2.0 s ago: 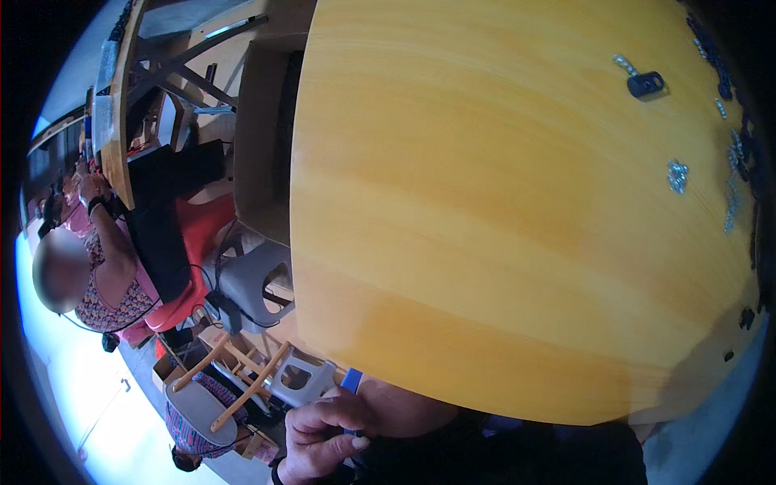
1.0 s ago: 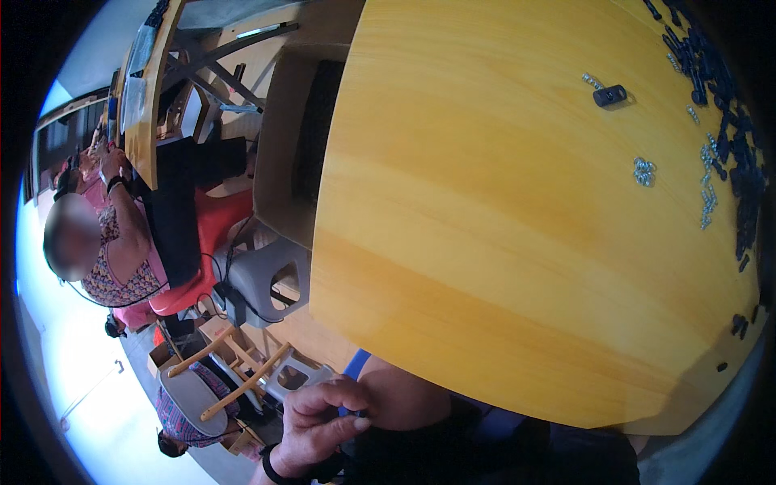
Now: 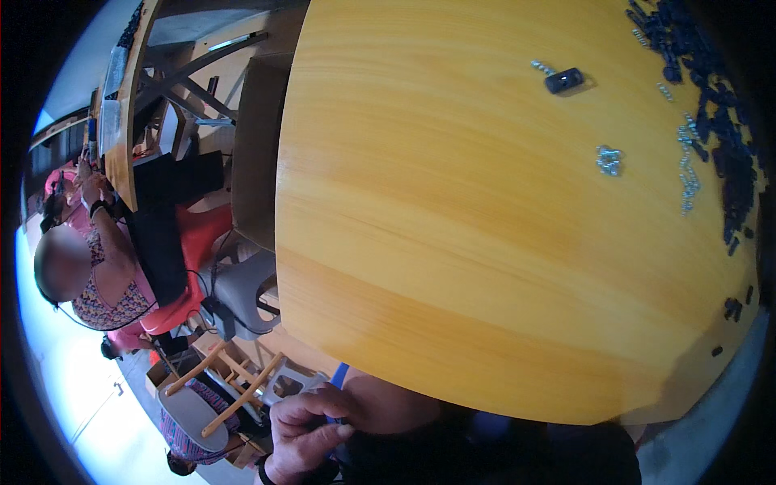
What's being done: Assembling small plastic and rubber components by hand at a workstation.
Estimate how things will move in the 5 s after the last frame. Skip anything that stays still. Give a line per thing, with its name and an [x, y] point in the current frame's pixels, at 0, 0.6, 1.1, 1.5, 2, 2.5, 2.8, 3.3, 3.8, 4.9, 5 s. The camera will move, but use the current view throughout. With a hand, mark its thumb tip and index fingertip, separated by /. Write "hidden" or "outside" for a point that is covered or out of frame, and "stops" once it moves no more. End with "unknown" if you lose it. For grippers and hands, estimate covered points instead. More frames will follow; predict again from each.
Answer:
black plastic cord-lock housing: [342, 421] [351, 430] [346, 441] [326, 453] [370, 484] [587, 453] [621, 394] [639, 389] [631, 437] [584, 473] [582, 471]
small metal spring: hidden hidden hidden hidden outside outside [599, 475] [648, 438] [645, 463] outside outside
left hand: [348, 431]/[344, 419] [358, 437]/[355, 429] [357, 446]/[352, 441] [338, 458]/[334, 456] outside/[381, 483] [587, 462]/[595, 444] [627, 403]/[627, 390] [641, 400]/[648, 380] [627, 449]/[643, 427] [587, 475]/[598, 474] [583, 474]/[593, 473]
right hand: [360, 378]/[362, 366] [453, 290]/[457, 276] [467, 389]/[460, 378] [502, 431]/[497, 438] outside outside [630, 436]/[642, 447] [649, 435]/[666, 439] [649, 459]/[653, 469] outside outside

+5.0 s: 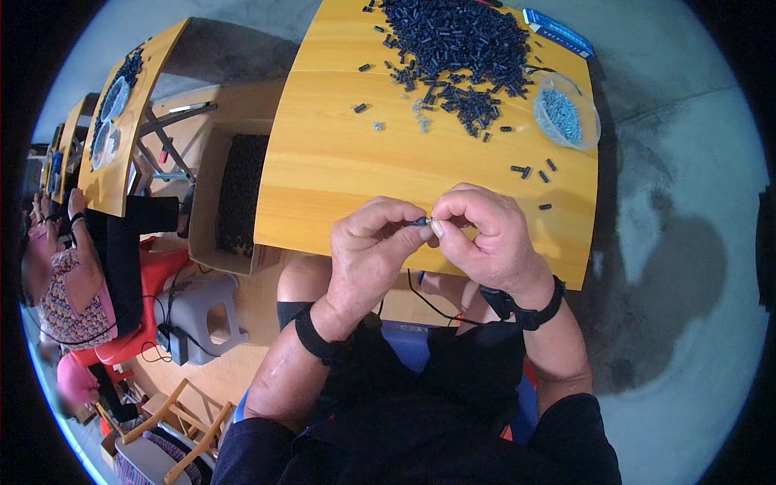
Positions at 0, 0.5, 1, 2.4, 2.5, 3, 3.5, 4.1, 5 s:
black plastic cord-lock housing: [420, 222] [417, 226] [411, 223] [401, 215] [400, 216] [408, 226] [411, 230] [417, 236] [409, 337]
left hand: [429, 233]/[425, 218] [424, 233]/[421, 222] [415, 231]/[416, 219] [393, 221]/[409, 202] [392, 224]/[408, 205] [397, 232]/[415, 217] [401, 234]/[417, 222] [400, 233]/[428, 228] [416, 347]/[434, 329]
right hand: [439, 225]/[444, 219] [441, 224]/[441, 220] [446, 225]/[445, 223] [430, 219]/[428, 219] [431, 221]/[429, 219] [430, 225]/[432, 226] [427, 231]/[433, 232] [428, 245]/[426, 235] [428, 342]/[428, 341]

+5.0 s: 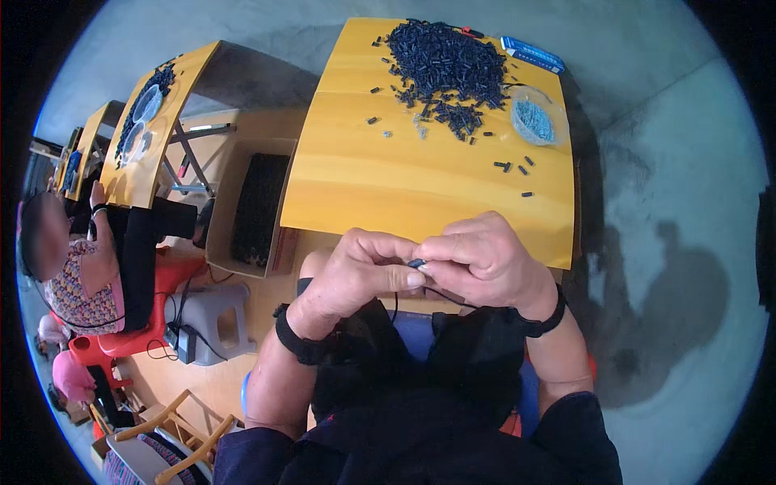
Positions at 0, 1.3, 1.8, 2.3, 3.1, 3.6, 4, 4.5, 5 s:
black plastic cord-lock housing: [415, 263] [405, 270] [400, 263] [401, 256] [375, 245] [376, 250] [377, 249] [381, 241] [399, 250]
black plastic plunger: hidden hidden hidden hidden hidden [470, 141] [470, 143] [460, 147] [418, 242]
left hand: [421, 274]/[435, 261] [403, 278]/[418, 265] [406, 278]/[415, 262] [406, 268]/[411, 250] [376, 252]/[377, 242] [378, 258]/[376, 252] [379, 256]/[378, 251] [382, 249]/[381, 237] [396, 261]/[400, 244]
right hand: [430, 264]/[429, 259] [416, 274]/[412, 268] [412, 268]/[408, 261] [418, 263]/[410, 253] [463, 160]/[462, 160] [474, 144]/[475, 141] [475, 146]/[476, 143] [463, 153]/[461, 154] [429, 244]/[420, 235]

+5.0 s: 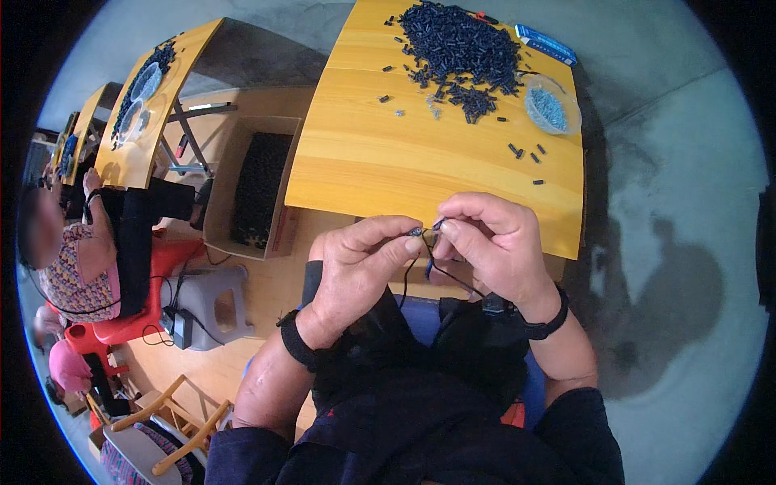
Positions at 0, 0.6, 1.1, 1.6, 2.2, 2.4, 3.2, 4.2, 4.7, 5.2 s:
black plastic plunger: [438, 224] [426, 228] [425, 226] [423, 230] [426, 228] [424, 232] [425, 239] [426, 233] [427, 243] [428, 244]
left hand: [412, 244]/[416, 226] [414, 244]/[420, 230] [415, 243]/[420, 229] [413, 247]/[417, 233] [413, 242]/[416, 232] [412, 243]/[415, 232] [418, 249]/[423, 235] [420, 246]/[421, 226] [419, 253]/[424, 231] [419, 256]/[425, 240]
right hand: [450, 227]/[440, 217] [434, 231]/[428, 224] [435, 229]/[430, 223] [433, 232]/[429, 226] [437, 227]/[427, 225] [437, 234]/[426, 230] [445, 234]/[429, 235] [436, 226]/[434, 228] [440, 232]/[433, 235] [437, 239]/[432, 239]

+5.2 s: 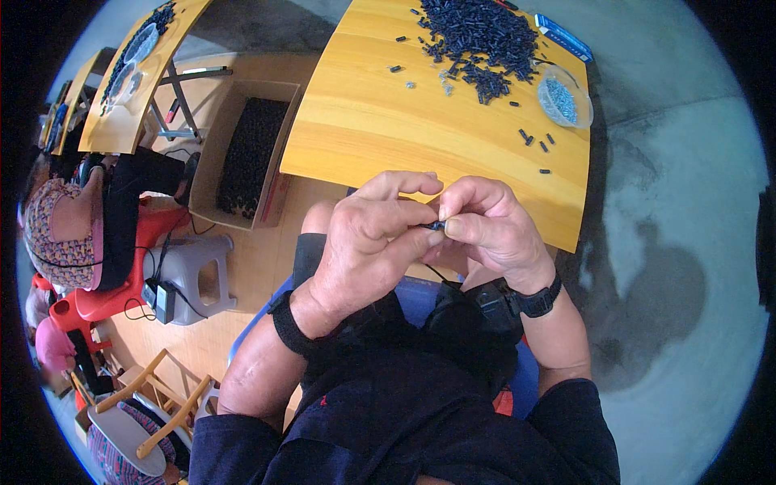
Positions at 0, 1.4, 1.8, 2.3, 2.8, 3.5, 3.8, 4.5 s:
left hand: [430, 236]/[438, 219] [439, 239]/[438, 227] [441, 240]/[437, 229] [434, 243]/[440, 231] [430, 244]/[434, 237] [425, 238]/[432, 229] [424, 242]/[434, 226] [403, 223]/[407, 210]
right hand: [452, 219]/[446, 219] [445, 221]/[413, 243] [441, 220]/[408, 237] [433, 222]/[422, 260] [425, 219]/[421, 260] [411, 217]/[397, 243] [430, 203]/[420, 252] [402, 203]/[406, 238]

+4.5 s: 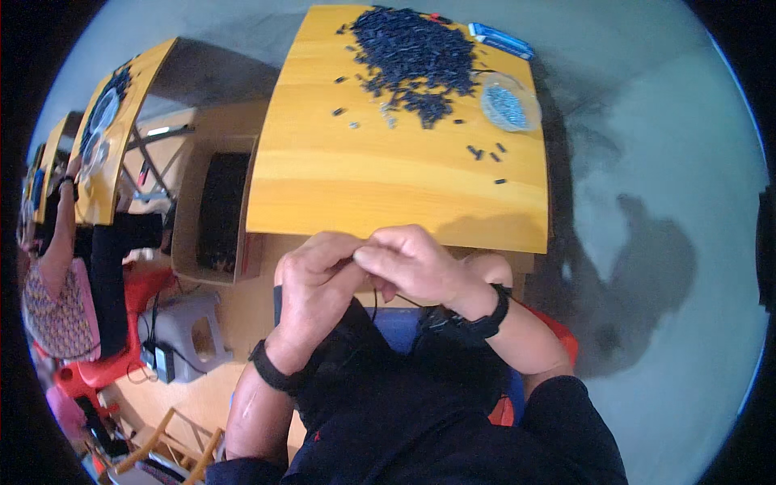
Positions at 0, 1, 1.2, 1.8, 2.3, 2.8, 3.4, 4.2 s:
left hand: [364, 265]/[366, 252] [341, 270]/[336, 263] [336, 272]/[333, 267] [321, 267]/[320, 262] [317, 266]/[318, 261] [311, 263]/[311, 257] [306, 253]/[307, 250] [291, 252]/[290, 248]
right hand: [358, 247]/[369, 278] [487, 166]/[495, 157] [471, 162]/[479, 148] [491, 152]/[494, 148] [500, 151]/[508, 150] [584, 140]/[581, 147] [712, 162]/[711, 176] [510, 386]/[521, 359]

